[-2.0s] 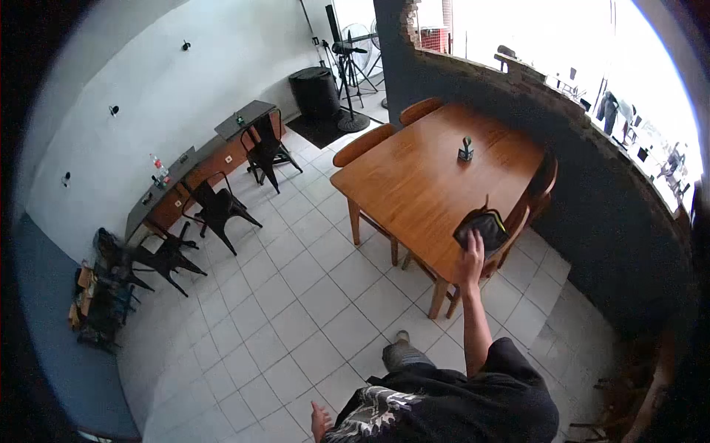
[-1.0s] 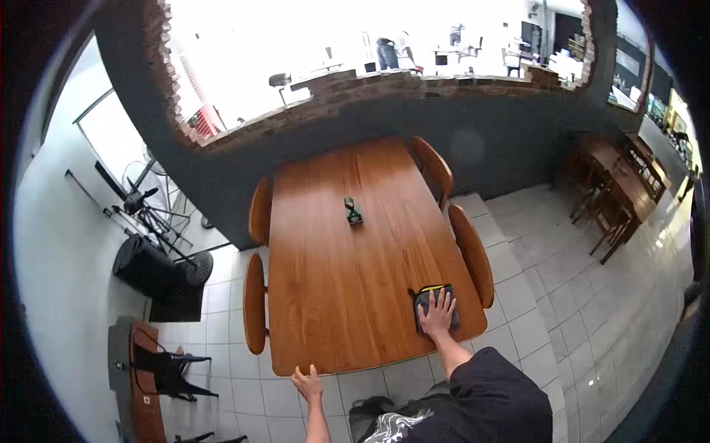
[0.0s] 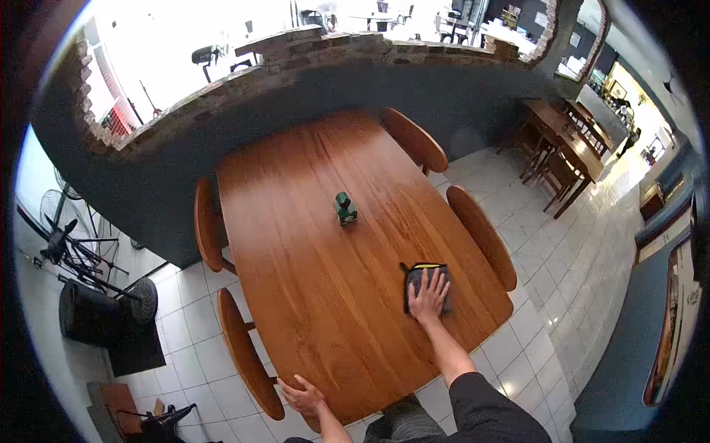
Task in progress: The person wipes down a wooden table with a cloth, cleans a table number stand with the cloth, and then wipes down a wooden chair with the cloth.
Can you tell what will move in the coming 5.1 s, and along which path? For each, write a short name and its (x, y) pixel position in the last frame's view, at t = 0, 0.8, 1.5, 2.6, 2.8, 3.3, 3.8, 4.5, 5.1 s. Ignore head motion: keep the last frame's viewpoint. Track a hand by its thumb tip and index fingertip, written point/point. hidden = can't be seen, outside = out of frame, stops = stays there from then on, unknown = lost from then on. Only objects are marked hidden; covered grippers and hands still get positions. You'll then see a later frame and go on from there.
dark gray cloth with yellow trim: (426, 288) (349, 369) (386, 306) (365, 390) (344, 404) (378, 393) (414, 308) (386, 387) (330, 405)
left hand: (296, 377)/(278, 379) (297, 383)/(284, 388) (299, 380)/(286, 386) (243, 262)/(232, 253) (255, 248)/(243, 236) (257, 248)/(243, 236) (253, 247)/(240, 235) (259, 250)/(245, 236) (261, 252)/(245, 236)
right hand: (412, 285)/(428, 268) (350, 386)/(331, 369) (374, 307)/(382, 286) (357, 383)/(378, 381) (341, 395)/(361, 398) (375, 381)/(400, 383) (403, 288)/(433, 294) (384, 375)/(408, 380) (326, 390)/(350, 401)

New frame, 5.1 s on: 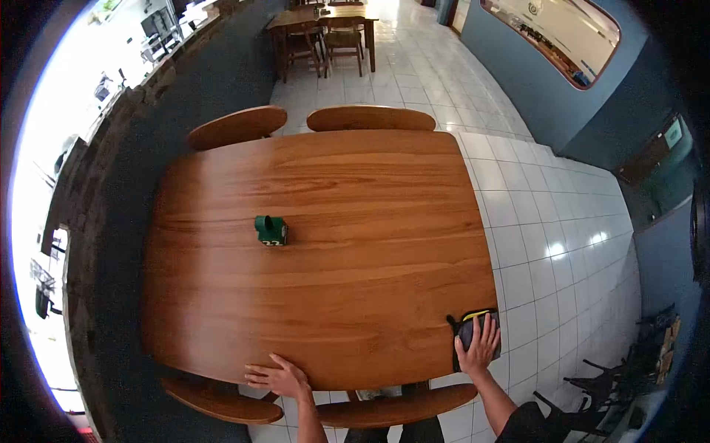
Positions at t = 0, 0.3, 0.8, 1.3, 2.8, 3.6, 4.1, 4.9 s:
dark gray cloth with yellow trim: (476, 337) (465, 312) (439, 265) (446, 233) (400, 254) (274, 364) (199, 332) (174, 265)
left hand: (270, 355)/(245, 367) (270, 355)/(245, 367) (267, 357)/(245, 368) (271, 356)/(248, 367) (276, 358)/(249, 368) (284, 348)/(267, 326) (206, 313)/(183, 303) (187, 232)/(172, 227)
right hand: (457, 338)/(478, 316) (450, 329)/(454, 299) (418, 273)/(429, 246) (426, 228)/(443, 209) (378, 248)/(401, 229) (307, 319)/(319, 311) (274, 313)/(299, 306) (280, 310)/(300, 306)

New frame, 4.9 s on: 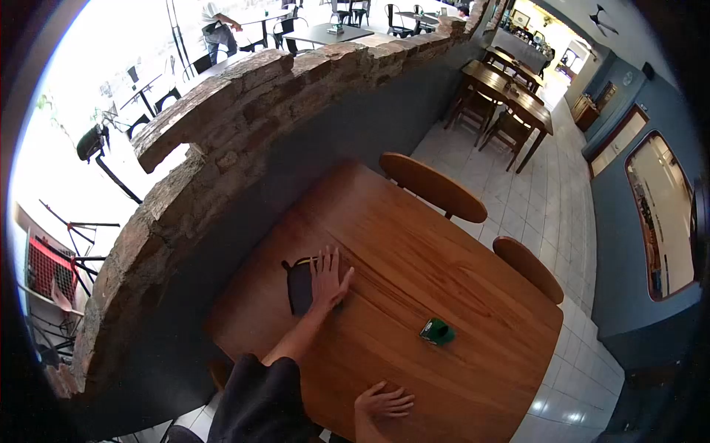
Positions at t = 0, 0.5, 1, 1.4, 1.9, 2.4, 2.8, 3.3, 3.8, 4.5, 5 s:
dark gray cloth with yellow trim: (313, 285) (315, 276) (312, 272) (299, 264) (292, 261) (228, 327) (228, 331) (285, 256) (240, 306) (289, 369) (241, 339)
left hand: (349, 268)/(332, 247) (340, 250)/(327, 230) (337, 255)/(325, 235) (322, 255)/(306, 235) (310, 248)/(294, 230) (239, 310)/(221, 296) (237, 311)/(218, 300) (304, 248)/(292, 226) (256, 309)/(253, 285) (314, 368)/(303, 345) (259, 331)/(245, 309)
right hand: (389, 382)/(408, 388) (384, 385)/(406, 389) (387, 381)/(408, 387) (387, 383)/(406, 389) (385, 383)/(407, 388) (385, 381)/(409, 387) (386, 381)/(407, 387) (386, 383)/(407, 389) (386, 383)/(408, 389) outside unknown

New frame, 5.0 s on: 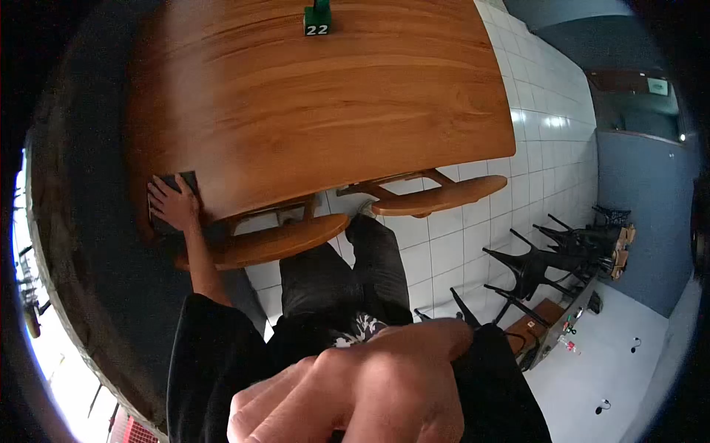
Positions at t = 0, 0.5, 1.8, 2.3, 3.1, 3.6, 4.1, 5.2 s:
dark gray cloth with yellow trim: (174, 202) (224, 169) (175, 195) (166, 183) (156, 183) (163, 139) (149, 134) (181, 110)
left hand: (177, 174)/(152, 175) (250, 152)/(227, 130) (177, 174)/(153, 173) (173, 159)/(149, 161) (156, 159)/(136, 171) (167, 122)/(145, 126) (161, 107)/(138, 110) (193, 84)/(166, 90)

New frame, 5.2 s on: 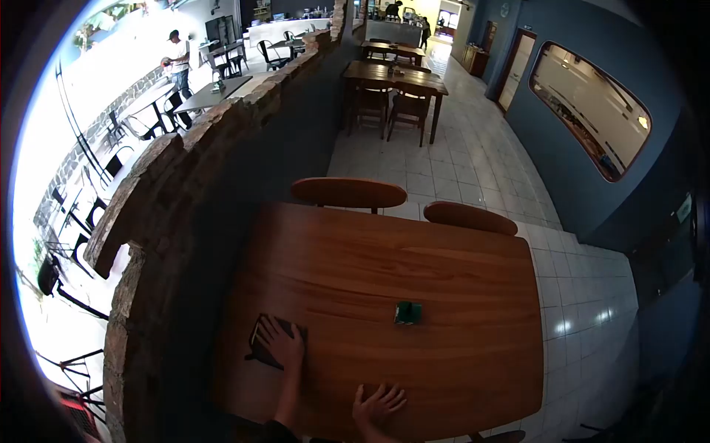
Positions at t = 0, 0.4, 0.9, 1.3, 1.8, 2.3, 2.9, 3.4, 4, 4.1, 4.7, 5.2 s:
dark gray cloth with yellow trim: (277, 341) (278, 389) (312, 392) (257, 361) (289, 383) (309, 333) (252, 338) (294, 386) (264, 358) (265, 358) (306, 359) (265, 370)
left hand: (292, 324)/(269, 314) (292, 373)/(267, 365) (337, 382)/(315, 367) (271, 343)/(248, 335) (315, 386)/(305, 363) (334, 330)/(319, 310) (271, 328)/(252, 313) (323, 389)/(311, 366) (286, 350)/(267, 334) (288, 350)/(269, 334) (330, 354)/(314, 334) (288, 360)/(269, 344)

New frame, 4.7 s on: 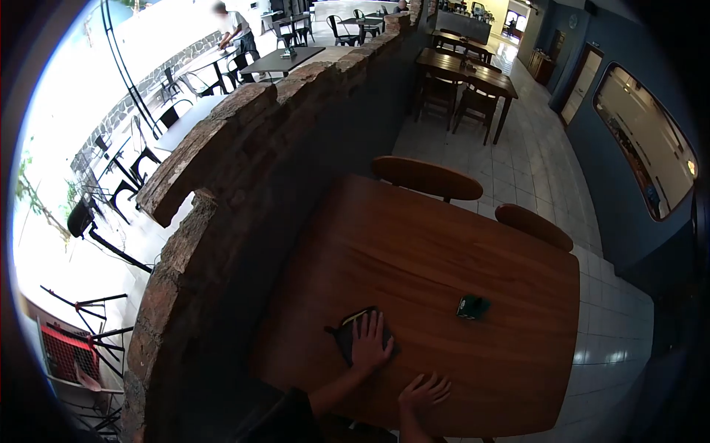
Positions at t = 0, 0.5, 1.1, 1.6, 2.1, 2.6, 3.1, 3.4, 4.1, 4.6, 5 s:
dark gray cloth with yellow trim: (365, 338) (318, 344) (416, 403) (419, 401) (376, 407) (369, 402) (448, 398) (362, 395) (393, 350) (470, 401) (500, 402)
left hand: (390, 337)/(379, 314) (344, 336)/(328, 317) (425, 393)/(419, 376) (296, 390)/(287, 381) (290, 358)/(276, 346) (283, 352)/(272, 348) (292, 354)/(282, 349) (287, 353)/(278, 350) (284, 353)/(280, 351) (283, 353)/(274, 349) (282, 350)/(269, 345)
right hand: (422, 378)/(436, 375) (422, 376)/(436, 372) (425, 414)/(428, 405) (399, 403)/(411, 385) (360, 414)/(367, 396) (353, 406)/(366, 388) (435, 392)/(456, 382) (344, 398)/(358, 381) (377, 355)/(389, 338) (470, 404)/(485, 395) (489, 396)/(503, 391)

